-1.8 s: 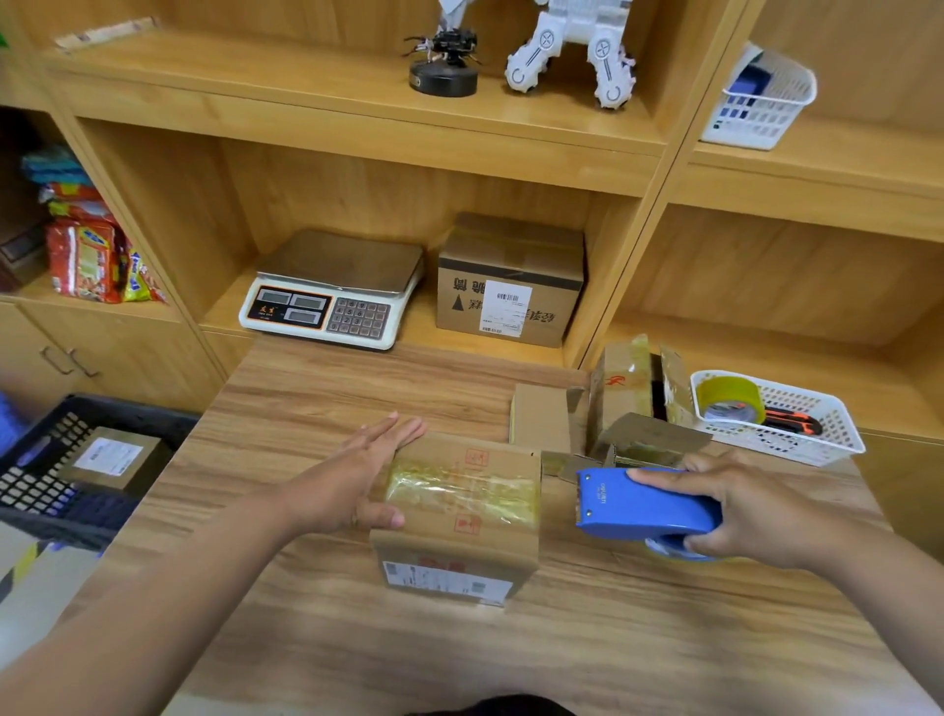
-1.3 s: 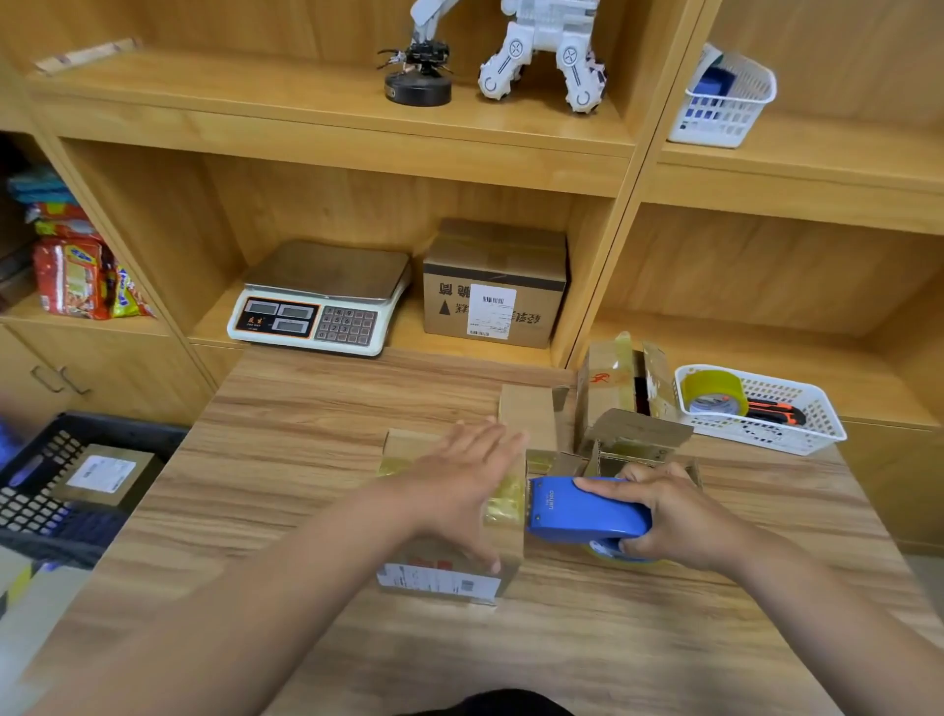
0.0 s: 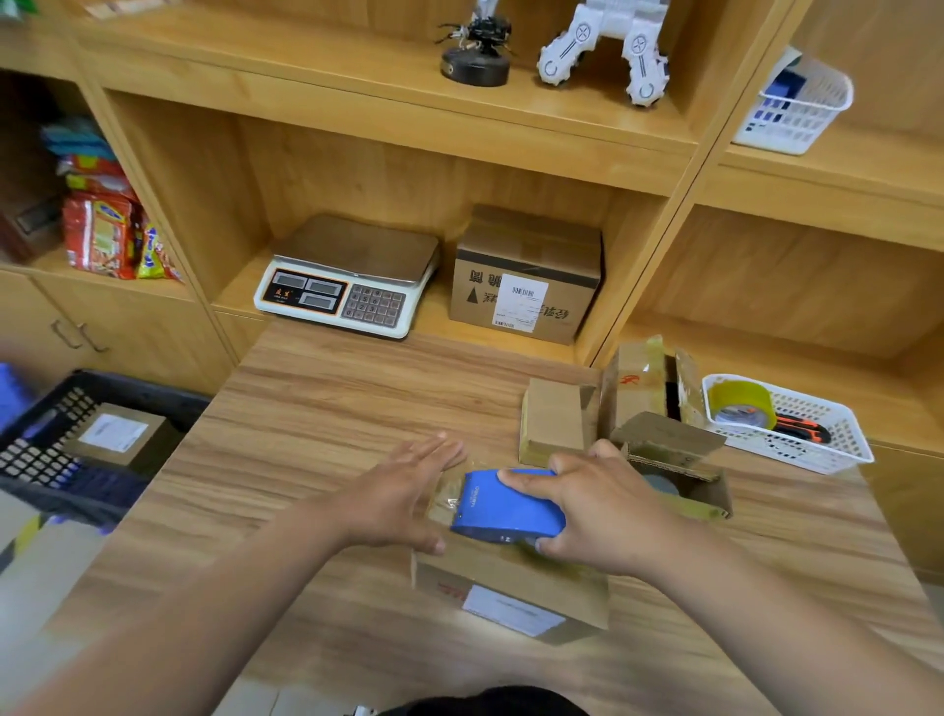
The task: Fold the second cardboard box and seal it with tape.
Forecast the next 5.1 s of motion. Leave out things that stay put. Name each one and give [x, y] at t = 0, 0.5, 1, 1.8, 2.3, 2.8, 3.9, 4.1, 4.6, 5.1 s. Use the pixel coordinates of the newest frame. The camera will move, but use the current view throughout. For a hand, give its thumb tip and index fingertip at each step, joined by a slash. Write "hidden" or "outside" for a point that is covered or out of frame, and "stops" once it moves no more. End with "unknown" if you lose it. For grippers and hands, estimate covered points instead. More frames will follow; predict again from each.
taped cardboard box with white label and red sticker: [510, 564] [515, 563] [523, 551] [530, 551] [525, 547] [525, 548] [530, 560] [515, 557] stops
blue tape dispenser: [510, 508] [540, 512] [703, 555] [708, 598] [742, 600] [771, 603] [657, 584] [692, 585] [693, 579] [722, 599]
left hand: [448, 546]/[466, 439] [446, 544]/[470, 448] [453, 549]/[472, 445] [469, 554]/[487, 447] [663, 538]/[658, 525] [649, 543]/[653, 547] [652, 538]/[643, 541] [636, 534]/[629, 540] [628, 530]/[633, 550] [622, 527]/[636, 483]
right hand: [522, 528]/[492, 455] [551, 540]/[522, 463] [725, 588]/[690, 504] [729, 622]/[710, 545] [772, 628]/[752, 552] [809, 635]/[788, 564] [684, 609]/[682, 564] [707, 615]/[717, 576] [700, 635]/[701, 606] [635, 550]/[647, 571]

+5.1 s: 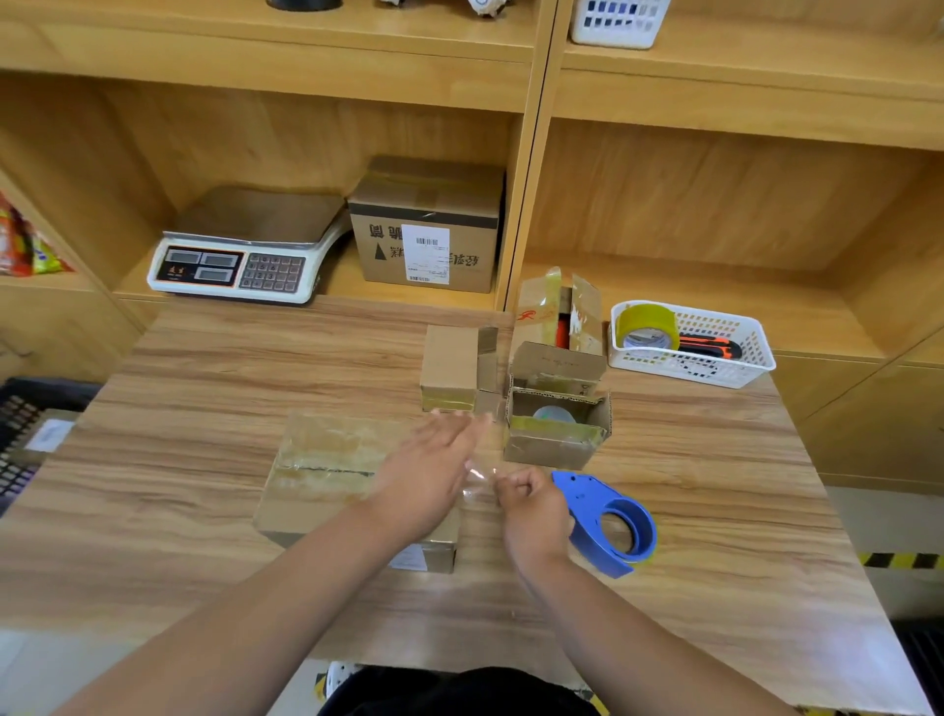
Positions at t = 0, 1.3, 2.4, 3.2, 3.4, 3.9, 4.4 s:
taped cardboard box with white label and red sticker: [358, 487] [367, 468] [371, 472] [376, 463] [374, 461] [361, 445] [360, 448]
left hand: [469, 450]/[485, 407] [440, 425]/[440, 385] [439, 460]/[417, 391] [404, 419]/[405, 370] [353, 425]/[326, 360] [317, 411]/[299, 368] [309, 409]/[302, 369]
right hand: [497, 473]/[502, 491] [457, 482]/[468, 447] [439, 437]/[446, 399] [428, 462]/[443, 396] [424, 440]/[440, 398] [338, 409]/[407, 364] [380, 406]/[438, 366]

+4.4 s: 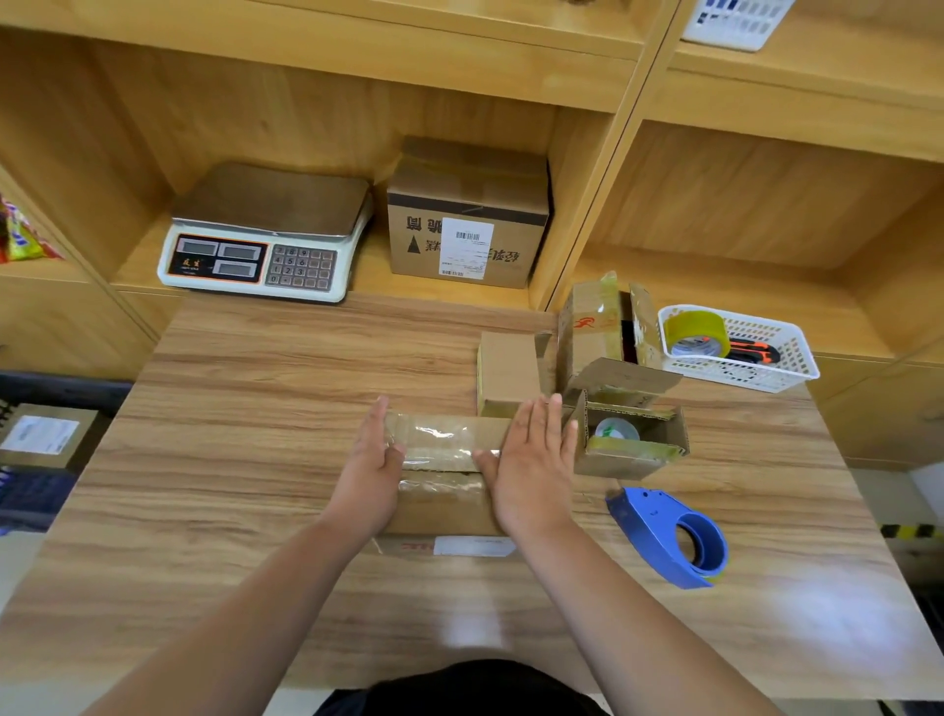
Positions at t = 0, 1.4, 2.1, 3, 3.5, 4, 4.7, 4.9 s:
taped cardboard box with white label and red sticker: [457, 481] [467, 491] stops
left hand: [398, 440]/[383, 394] [389, 448]/[383, 430] [387, 449]/[399, 468] [393, 451]/[386, 446] [391, 439]/[399, 458] [388, 442]/[395, 460] [393, 441]/[399, 478] [399, 443]/[403, 479]
right hand: [479, 438]/[534, 392] [434, 532]/[438, 474] [537, 513]/[549, 461] [492, 537]/[506, 463] [398, 520]/[409, 448] [477, 508]/[487, 445] [523, 465]/[572, 457] [551, 452]/[554, 478]

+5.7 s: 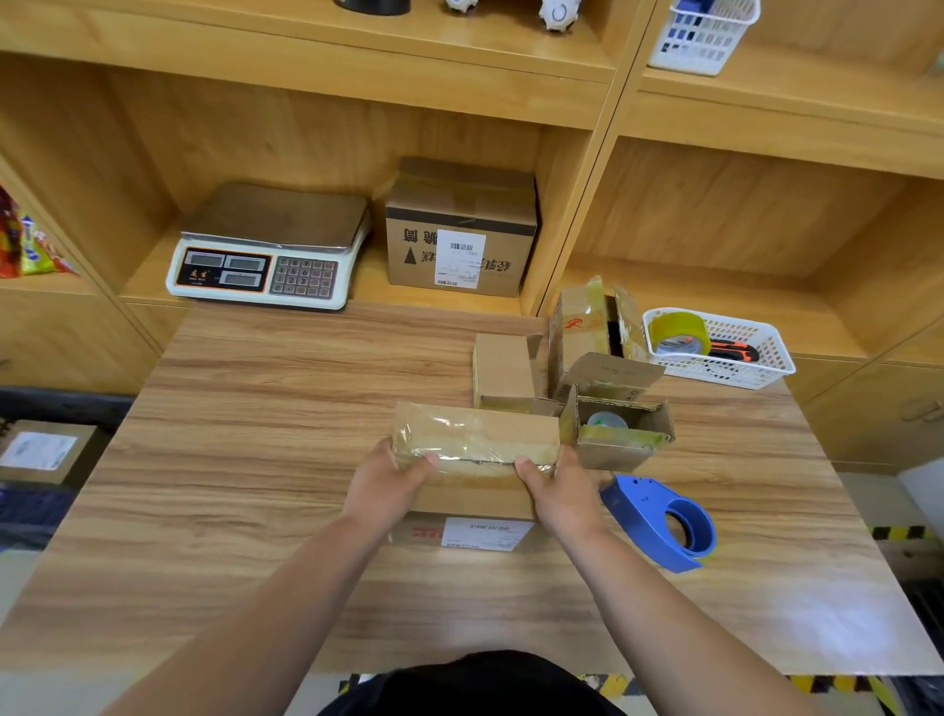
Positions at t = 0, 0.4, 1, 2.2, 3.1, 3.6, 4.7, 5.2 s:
taped cardboard box with white label and red sticker: [470, 472] [474, 474] [469, 455] [423, 439] [412, 451] [412, 455] [423, 453] [424, 453]
left hand: [432, 451]/[417, 447] [395, 432]/[398, 438] [380, 428]/[393, 435] [376, 401]/[350, 365] [404, 425]/[357, 379] [357, 408]/[353, 380] [345, 410]/[350, 378] [347, 408]/[348, 376]
right hand: [519, 453]/[540, 459] [560, 444]/[541, 450] [564, 406]/[541, 446] [442, 407]/[506, 366] [432, 406]/[485, 356] [389, 406]/[487, 365] [488, 390]/[490, 393] [483, 414]/[494, 386]

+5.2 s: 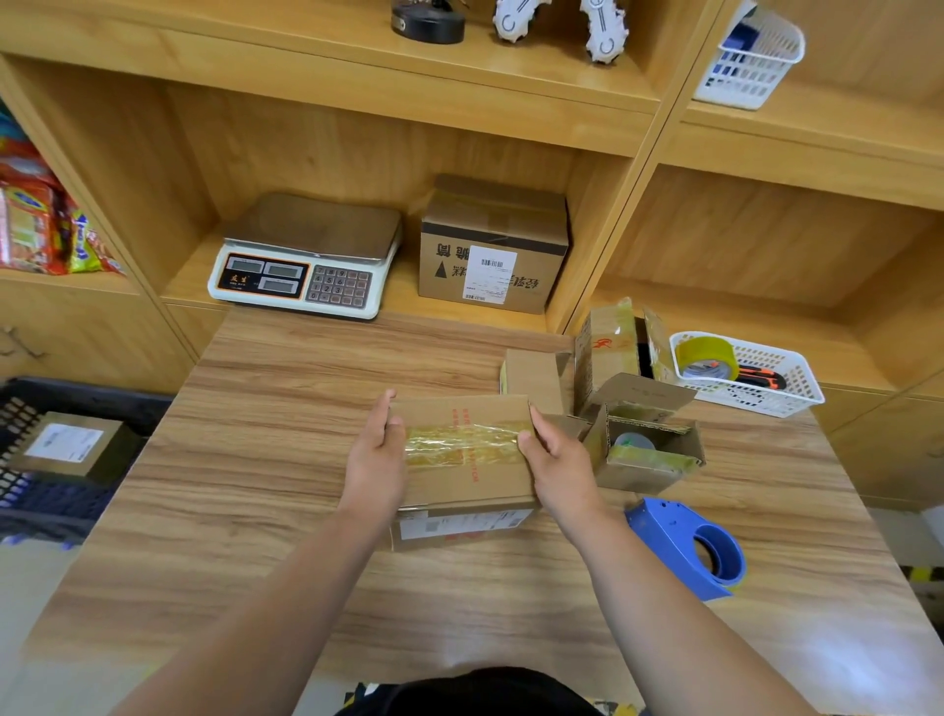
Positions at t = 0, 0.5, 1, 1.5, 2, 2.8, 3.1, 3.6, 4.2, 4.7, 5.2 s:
taped cardboard box with white label and red sticker: [463, 465] [458, 462] [460, 465] [464, 465] [459, 460] [452, 463] [458, 463] [417, 457] [399, 453] [449, 483] [448, 480]
left hand: [391, 418]/[392, 386] [446, 443]/[410, 422] [407, 443]/[403, 435] [420, 438]/[380, 391] [428, 425]/[408, 387] [412, 407]/[403, 388] [394, 404]/[404, 386] [347, 401]/[349, 379] [331, 413]/[321, 391] [420, 482]/[386, 458] [403, 471]/[387, 465]
right hand: [522, 430]/[531, 403] [449, 435]/[524, 387] [505, 439]/[523, 391] [513, 432]/[529, 371] [491, 409]/[507, 388] [462, 405]/[496, 387] [510, 414]/[517, 379] [498, 487]/[488, 418] [433, 465]/[485, 447] [460, 469]/[537, 407] [427, 464]/[516, 410]

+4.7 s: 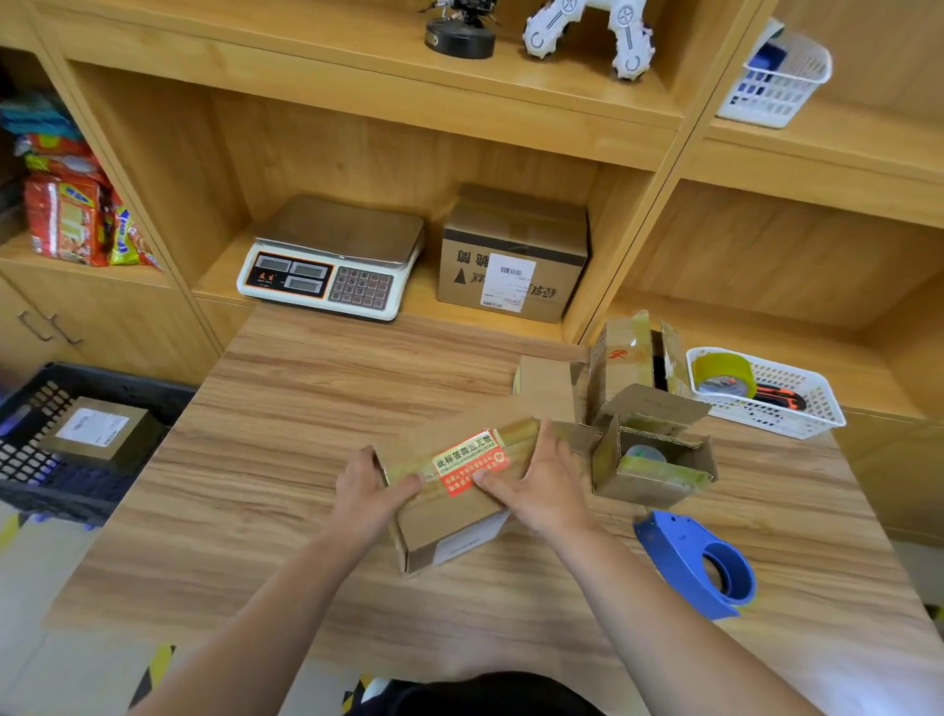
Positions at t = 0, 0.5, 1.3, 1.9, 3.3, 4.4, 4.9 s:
left hand: [431, 478]/[399, 454] [414, 467]/[399, 461] [407, 467]/[392, 470] [396, 465]/[390, 475] [425, 461]/[412, 453] [439, 437]/[393, 445] [408, 437]/[395, 446]
right hand: [470, 469]/[549, 412] [438, 461]/[528, 414] [529, 432]/[541, 422] [417, 517]/[410, 472] [529, 443]/[525, 409] stops

